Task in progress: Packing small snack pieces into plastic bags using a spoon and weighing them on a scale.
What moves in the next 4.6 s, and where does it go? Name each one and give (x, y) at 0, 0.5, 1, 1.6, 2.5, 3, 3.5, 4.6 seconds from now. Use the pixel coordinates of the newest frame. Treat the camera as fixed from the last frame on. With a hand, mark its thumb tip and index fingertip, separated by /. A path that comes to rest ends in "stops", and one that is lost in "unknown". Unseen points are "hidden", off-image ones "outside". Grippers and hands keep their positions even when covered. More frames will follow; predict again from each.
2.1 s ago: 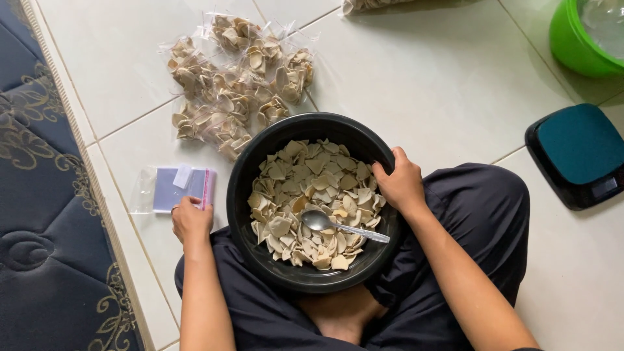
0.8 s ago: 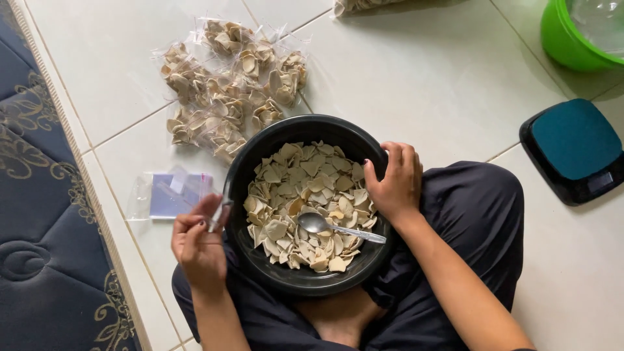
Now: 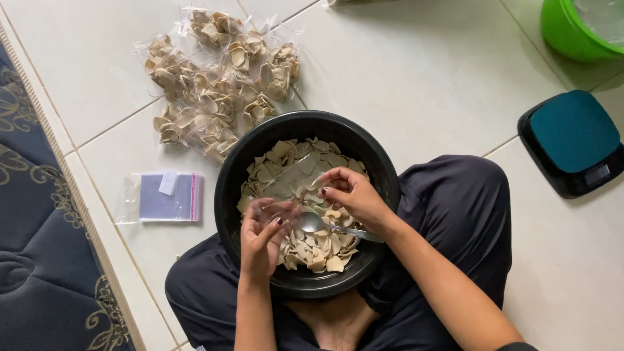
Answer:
small clear plastic bag: (291, 183) (293, 181) (292, 184) (291, 194) (291, 181) (289, 204) (283, 205) (289, 193)
left hand: (280, 219)/(271, 201) (277, 212)/(263, 200) (281, 212)/(265, 198) (277, 207)/(267, 201) (278, 207)/(269, 198) (293, 212)/(279, 219) (299, 219)/(287, 225) (282, 214)/(257, 193)
right hand: (323, 190)/(319, 179) (325, 187)/(321, 179) (323, 190)/(318, 182) (320, 179)/(317, 184) (317, 181)/(316, 180) (293, 230)/(304, 214) (305, 209)/(305, 204) (303, 202)/(316, 164)

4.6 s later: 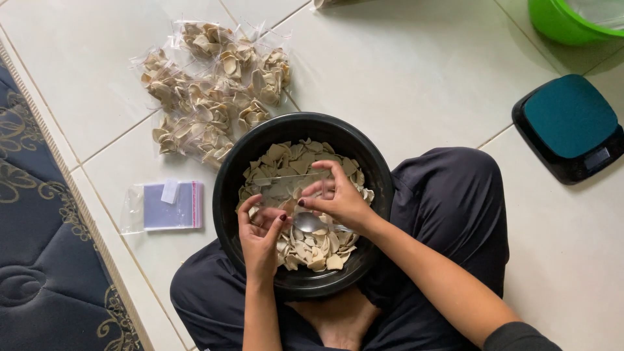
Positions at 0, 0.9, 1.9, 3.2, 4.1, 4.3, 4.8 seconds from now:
small clear plastic bag: (288, 195) (297, 209) (301, 214) (268, 205) (245, 203) stops
metal spoon: (331, 226) (331, 226) (331, 226) (328, 186) (288, 193) (286, 198) (287, 206)
left hand: (282, 217)/(257, 197) (298, 215)/(290, 205) (307, 218)/(300, 208) (253, 212)/(253, 210) (228, 220)/(228, 216) stops
right hand: (301, 204)/(314, 165) (313, 207)/(309, 193) (313, 210)/(310, 200) (341, 176)/(337, 171) (312, 189)/(299, 187) (309, 191)/(296, 190) (310, 195)/(298, 196)

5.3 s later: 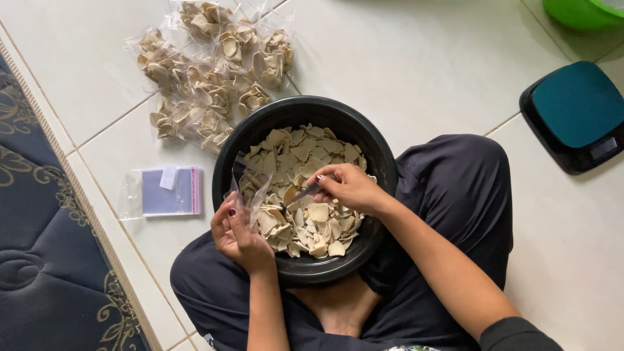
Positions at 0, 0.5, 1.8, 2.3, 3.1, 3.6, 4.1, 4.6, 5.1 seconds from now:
small clear plastic bag: (249, 192) (251, 189) (276, 187) (275, 192) (238, 202) (237, 199) (236, 202) (237, 202) (244, 198)
metal spoon: (299, 196) (297, 202) (354, 141) (310, 180) (290, 183) (294, 194) (292, 203) (305, 204) (313, 194)
left hand: (230, 211)/(229, 206) (232, 207)/(232, 202) (268, 194)/(265, 188) (269, 195)/(267, 189) (219, 209)/(220, 205) stops
right hand: (321, 180)/(312, 183) (321, 183)/(311, 188) (399, 119)/(384, 126) (336, 162)/(322, 166) (319, 170)/(304, 174) (318, 176)/(305, 182) (314, 184)/(304, 191) (322, 180)/(314, 191) (328, 171)/(320, 181)

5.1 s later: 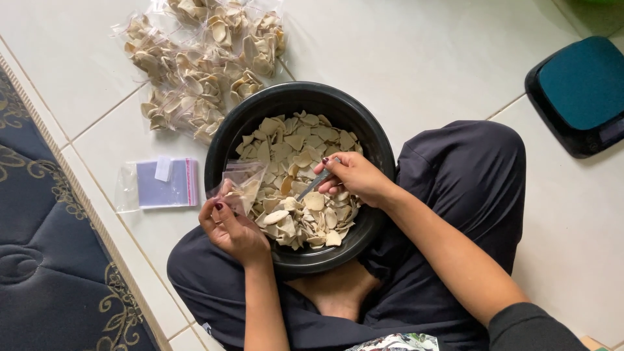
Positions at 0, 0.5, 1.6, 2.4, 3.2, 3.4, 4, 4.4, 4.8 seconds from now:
small clear plastic bag: (239, 191) (239, 189) (267, 187) (276, 184) (257, 189) (252, 185) (249, 188) stops
metal spoon: (311, 185) (319, 172) (366, 129) (329, 153) (329, 127) (357, 140) (361, 141) (365, 149) (353, 157)
left hand: (215, 204)/(213, 201) (215, 202)/(214, 191) (280, 190)/(245, 175) (282, 191)/(256, 174) (274, 190)/(255, 179) (274, 191)/(242, 177) stops
right hand: (326, 160)/(319, 171) (338, 141)/(327, 153) (416, 102)/(399, 112) (366, 128)/(347, 136) (404, 106)/(378, 111) (402, 104)/(381, 116) (380, 108)/(369, 128) (376, 109)/(371, 131) (364, 121)/(357, 141)

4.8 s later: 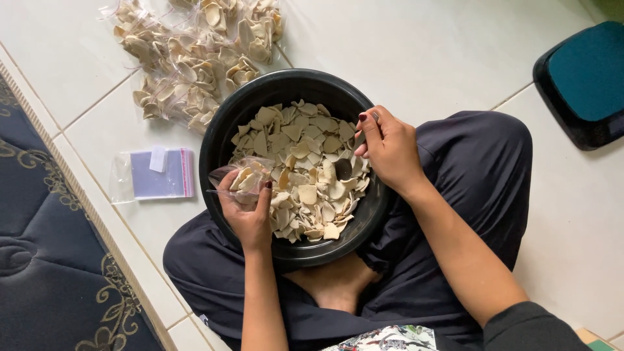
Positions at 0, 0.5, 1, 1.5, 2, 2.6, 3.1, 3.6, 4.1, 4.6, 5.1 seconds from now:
small clear plastic bag: (244, 181) (242, 182) (242, 181) (249, 182) (253, 182) (249, 181) (242, 187) (244, 187) (269, 184) (271, 191) (241, 195)
metal spoon: (354, 149) (348, 154) (328, 172) (328, 166) (315, 171) (312, 173) (312, 172) (329, 155) (357, 136) (312, 157) (332, 135)
left hand: (272, 184)/(236, 174) (273, 182)/(236, 172) (274, 183)/(237, 173) (274, 181)/(241, 170) (274, 181)/(246, 170) (271, 182)/(243, 171) (264, 189)/(234, 178) (266, 184)/(230, 177) (280, 192)/(248, 169) (286, 193)/(257, 167) (272, 192)/(228, 178)
right hand: (365, 112)/(358, 133) (358, 117)/(351, 137) (337, 132)/(331, 151) (347, 128)/(335, 144) (334, 138)/(323, 152) (335, 144)/(324, 156) (334, 141)/(323, 153) (367, 112)/(355, 126) (422, 97)/(403, 109) (377, 127)/(354, 140) (395, 107)/(375, 116)

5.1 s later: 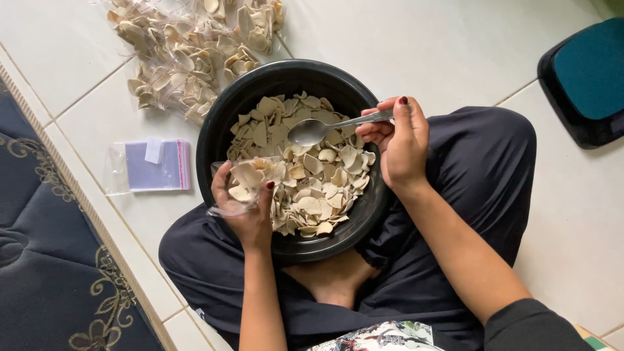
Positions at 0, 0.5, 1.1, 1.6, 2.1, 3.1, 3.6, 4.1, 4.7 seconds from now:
small clear plastic bag: (244, 183) (230, 181) (228, 179) (232, 175) (230, 176) (231, 177) (240, 175) (270, 169) (254, 170)
metal spoon: (340, 125) (294, 157) (301, 166) (302, 167) (300, 173) (306, 165) (326, 147) (344, 130) (322, 117)
left hand: (276, 181)/(230, 165) (261, 182)/(222, 169) (260, 176)/(218, 171) (259, 175)/(218, 167) (259, 176)/(220, 167) (260, 176)/(218, 169) (264, 173)/(226, 162) (281, 173)/(253, 155) (279, 175)/(245, 157)
right hand: (406, 99)/(385, 107) (325, 136)/(312, 146) (325, 136)/(312, 149) (327, 136)/(314, 148) (319, 143)/(308, 157) (339, 127)/(326, 139) (368, 106)/(351, 121) (423, 94)/(395, 106) (403, 99)/(373, 105)

